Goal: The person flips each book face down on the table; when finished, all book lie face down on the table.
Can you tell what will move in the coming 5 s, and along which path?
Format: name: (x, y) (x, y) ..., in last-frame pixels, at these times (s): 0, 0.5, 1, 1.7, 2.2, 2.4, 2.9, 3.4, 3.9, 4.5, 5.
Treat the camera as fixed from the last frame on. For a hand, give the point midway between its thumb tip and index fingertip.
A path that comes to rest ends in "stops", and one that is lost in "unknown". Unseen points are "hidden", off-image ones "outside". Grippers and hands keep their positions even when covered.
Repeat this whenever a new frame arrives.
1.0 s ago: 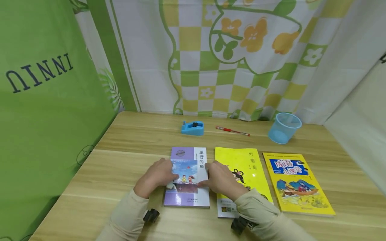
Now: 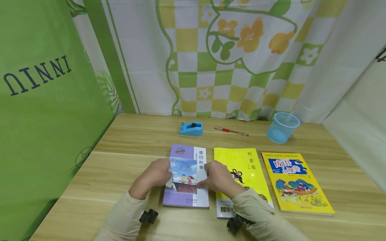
left hand: (169, 174) (169, 172) (168, 170) (171, 166) (175, 161) (177, 159) (181, 157) (184, 157) (186, 157) (189, 157) (190, 157)
right hand: (202, 180) (202, 178) (201, 180) (200, 183) (199, 184) (197, 185) (192, 180) (188, 181) (192, 159) (188, 151) (189, 151)

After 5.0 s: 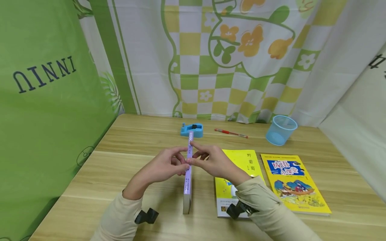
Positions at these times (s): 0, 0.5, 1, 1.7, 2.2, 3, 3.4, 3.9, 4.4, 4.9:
purple paperback book: (188, 173) (192, 172) (194, 173) (200, 175) (195, 177) (186, 178) stops
left hand: (192, 157) (193, 158) (194, 168) (198, 169) (192, 171) (184, 172) stops
right hand: (191, 151) (195, 151) (200, 153) (210, 155) (212, 160) (206, 165) (205, 166) (206, 169) stops

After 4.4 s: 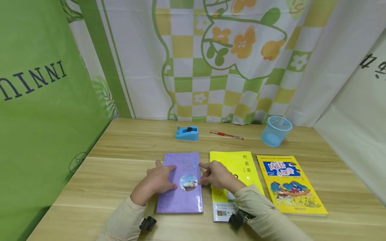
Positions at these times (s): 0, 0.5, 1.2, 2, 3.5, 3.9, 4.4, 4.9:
left hand: (178, 176) (179, 176) (178, 175) (207, 164) (217, 174) (219, 180) (220, 182) (221, 182)
right hand: (201, 172) (202, 174) (206, 174) (248, 165) (257, 173) (257, 177) stops

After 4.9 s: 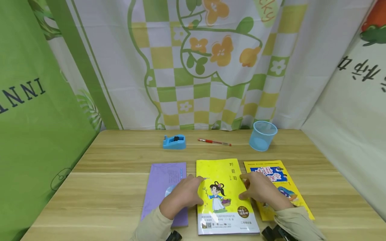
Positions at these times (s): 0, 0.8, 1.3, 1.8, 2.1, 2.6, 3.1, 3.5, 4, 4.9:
left hand: (206, 191) (201, 195) (200, 197) (201, 197) (202, 196) (204, 194) (208, 189) (209, 179) (206, 174) (208, 173)
right hand: (242, 186) (240, 186) (240, 186) (241, 186) (241, 186) (241, 186) (242, 185) (242, 184) (241, 185) (223, 178)

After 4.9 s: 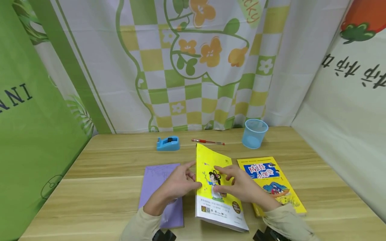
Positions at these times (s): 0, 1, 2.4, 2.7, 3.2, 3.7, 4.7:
large yellow book with white bottom band: (217, 187) (216, 188) (208, 186) (209, 187) stops
left hand: (201, 172) (206, 171) (209, 169) (210, 170) (211, 171) stops

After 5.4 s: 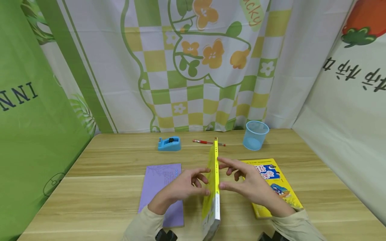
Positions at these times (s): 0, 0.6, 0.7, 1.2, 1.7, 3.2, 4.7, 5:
large yellow book with white bottom band: (213, 189) (217, 190) (218, 190) (222, 190) (226, 192) (217, 189) stops
left hand: (213, 180) (215, 185) (216, 186) (218, 188) (219, 190) (208, 187) (205, 189) (205, 189)
right hand: (220, 170) (226, 172) (228, 172) (235, 173) (243, 176) (240, 182) (242, 196) (242, 196)

